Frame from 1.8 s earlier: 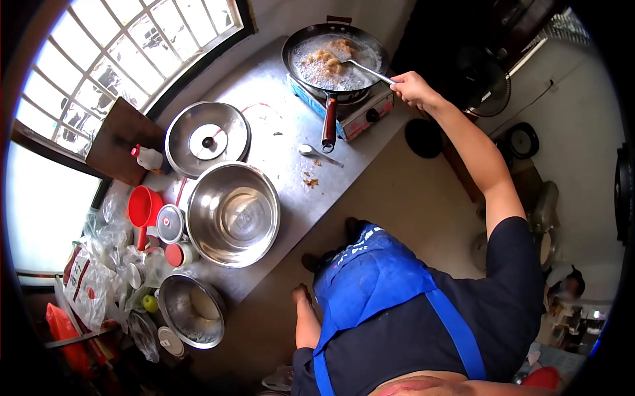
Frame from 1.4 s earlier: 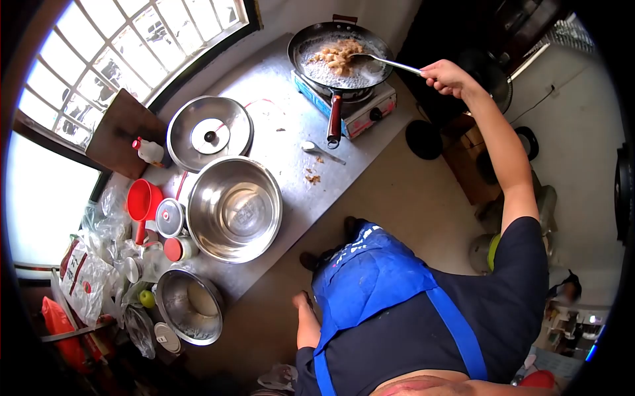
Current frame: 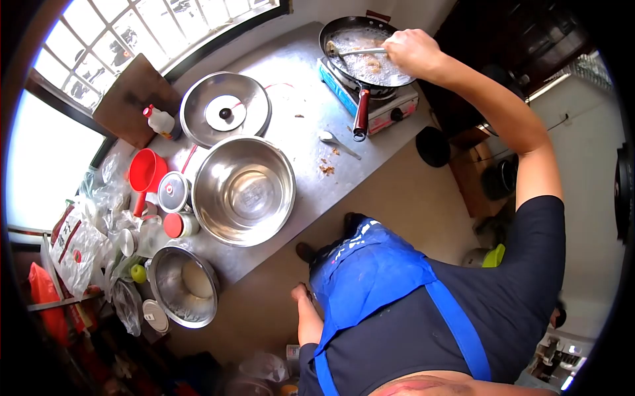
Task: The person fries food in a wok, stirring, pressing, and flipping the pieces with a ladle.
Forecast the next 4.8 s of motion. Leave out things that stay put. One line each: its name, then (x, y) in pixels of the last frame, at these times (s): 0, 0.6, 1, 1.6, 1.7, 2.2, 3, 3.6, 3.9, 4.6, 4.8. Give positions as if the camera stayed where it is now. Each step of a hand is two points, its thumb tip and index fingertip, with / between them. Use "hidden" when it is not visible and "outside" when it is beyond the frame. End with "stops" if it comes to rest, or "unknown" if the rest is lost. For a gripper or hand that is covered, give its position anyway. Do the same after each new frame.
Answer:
long-handled metal ladle: (361, 51) (398, 42) (385, 66) (373, 72) (377, 68) (410, 59) (448, 67) (443, 54) (437, 75) (411, 88) (398, 81)
golden fried food pieces: (365, 57) (380, 58) (370, 53) (374, 54) (377, 53) (385, 56) (401, 62) (393, 61) (390, 58) (382, 52) (378, 47)
left hand: (301, 283)/(305, 285) (321, 235)/(324, 245) (367, 122)/(342, 107) (369, 123)/(357, 113) stops
right hand: (398, 57)/(397, 55) (450, 40)/(435, 30) (421, 56)/(416, 57) (391, 87)/(393, 84) (395, 81)/(398, 79) (444, 72)/(439, 67) (480, 86)/(474, 84) (486, 63)/(482, 66) (474, 81)/(472, 84) (432, 102)/(431, 106) (416, 98)/(414, 101)

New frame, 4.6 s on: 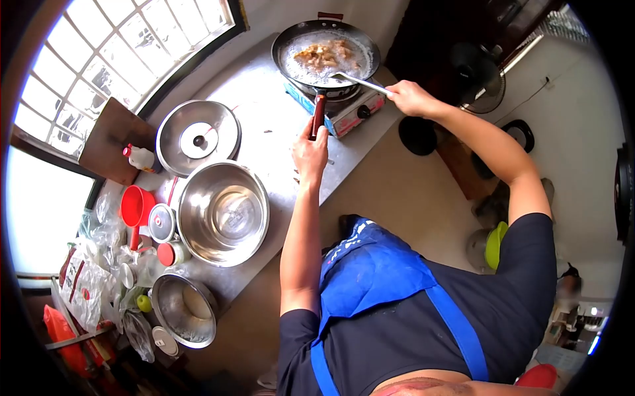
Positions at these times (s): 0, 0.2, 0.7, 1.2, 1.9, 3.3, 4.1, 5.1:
long-handled metal ladle: (365, 83) (351, 79) (356, 70) (381, 55) (335, 41) (392, 36) (370, 74) (352, 74)
golden fried food pieces: (323, 54) (320, 50) (321, 47) (312, 56) (323, 58) (335, 60) (327, 55) (321, 48)
left hand: (322, 128)/(313, 118) (320, 128)/(310, 118) (321, 131)/(308, 125) (306, 245)/(308, 245) (292, 259)/(295, 260) stops
right hand: (388, 93)/(389, 97) (372, 92)/(372, 96) (385, 77)/(385, 85) (421, 62)/(412, 71) (368, 37)/(360, 35) (435, 36)/(426, 34) (407, 77)/(402, 75) (375, 86)/(371, 81)

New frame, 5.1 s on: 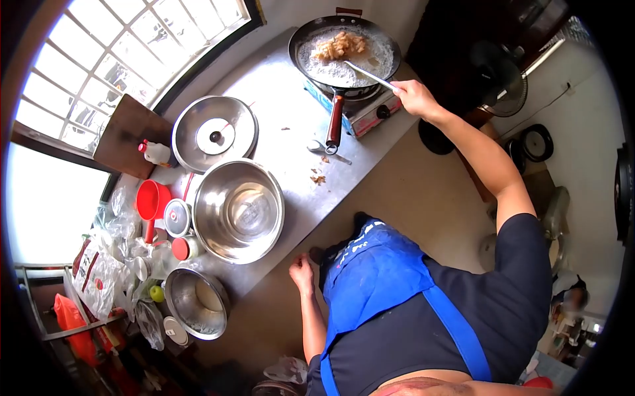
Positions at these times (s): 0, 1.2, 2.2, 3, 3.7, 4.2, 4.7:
long-handled metal ladle: (371, 75) (356, 42) (418, 32) (379, 46) (419, 66) (396, 74) (385, 78)
golden fried food pieces: (339, 47) (336, 60) (341, 58) (345, 58) (358, 61) (346, 56) (339, 53)
left hand: (303, 254)/(308, 256) (300, 271)/(304, 271) (302, 266)/(306, 267) (305, 271)/(309, 272) (300, 259)/(304, 259) stops
right hand: (395, 88)/(390, 83) (402, 47)/(395, 47) (475, 44)/(466, 41) (420, 53)/(413, 47) (461, 80)/(454, 73) (431, 84)/(425, 79) (415, 92)/(411, 85)

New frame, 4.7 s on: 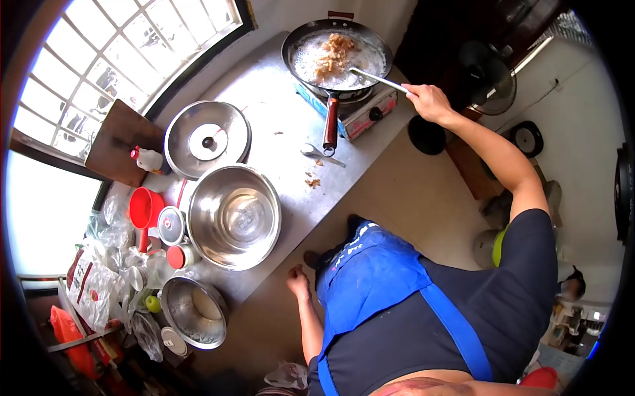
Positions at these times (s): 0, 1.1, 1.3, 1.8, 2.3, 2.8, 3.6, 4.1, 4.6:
long-handled metal ladle: (379, 80) (398, 47) (378, 37) (374, 47) (409, 63) (414, 67) (396, 52) (376, 65) (409, 77)
golden fried food pieces: (333, 55) (333, 56) (337, 56) (339, 60) (346, 63) (351, 64) (341, 60) (340, 61) (344, 64)
left hand: (298, 267)/(302, 266) (319, 313)/(321, 313) (314, 301)/(314, 300) (308, 295)/(316, 303) (311, 297)/(314, 297) (313, 292)/(317, 295) (311, 293)/(314, 299) (309, 293)/(312, 296) (308, 290)/(311, 294)
right hand: (409, 93)/(404, 86) (442, 59)/(438, 52) (414, 47)/(411, 40) (410, 55)/(405, 49) (450, 77)/(442, 67) (455, 78)/(448, 71) (435, 72)/(427, 66) (421, 84)/(413, 74) (450, 93)/(442, 83)

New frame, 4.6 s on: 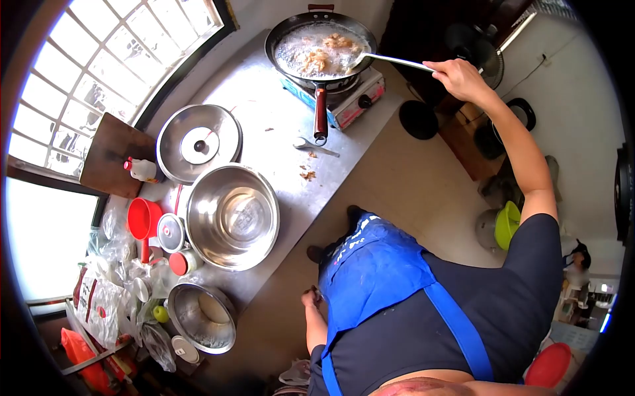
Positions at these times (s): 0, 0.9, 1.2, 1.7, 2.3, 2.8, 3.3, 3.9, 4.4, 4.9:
long-handled metal ladle: (394, 60) (382, 48) (369, 39) (361, 58) (385, 68) (357, 56) (357, 44) (380, 56) (355, 44) (319, 74)
left hand: (314, 284)/(317, 288) (315, 288)/(316, 289) (314, 286)/(318, 292) (319, 289)/(323, 295) (313, 285)/(316, 288) (314, 287)/(317, 292) (314, 287)/(318, 291) (317, 290)/(321, 294) (315, 288)/(320, 291) (324, 296)/(327, 299)
right hand: (437, 72)/(428, 63) (419, 67)/(409, 62) (409, 59)/(401, 50) (408, 78)/(399, 66) (429, 87)/(421, 74) (398, 76)/(392, 65) (395, 61)/(389, 51) (429, 77)/(418, 63) (411, 63)/(399, 49) (361, 80)/(345, 73)

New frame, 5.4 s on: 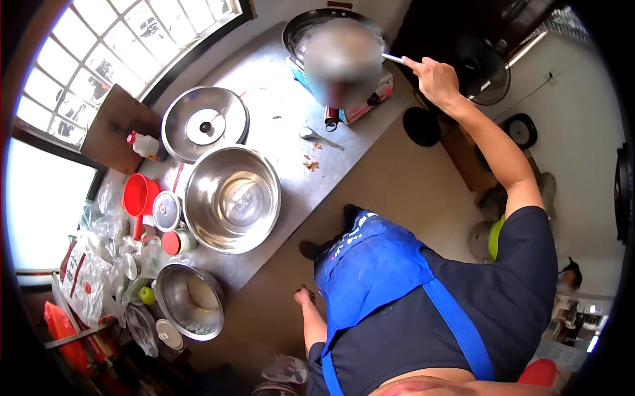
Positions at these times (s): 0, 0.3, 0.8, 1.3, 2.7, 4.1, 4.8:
long-handled metal ladle: (392, 58) (391, 49) (408, 49) (394, 41) (381, 29) (369, 46) (385, 52)
right hand: (420, 69)/(407, 60) (436, 77)/(427, 62) (446, 77)/(440, 63) (430, 65)/(425, 54) (411, 47)/(405, 43) (401, 67)/(398, 67) (428, 75)/(422, 70)

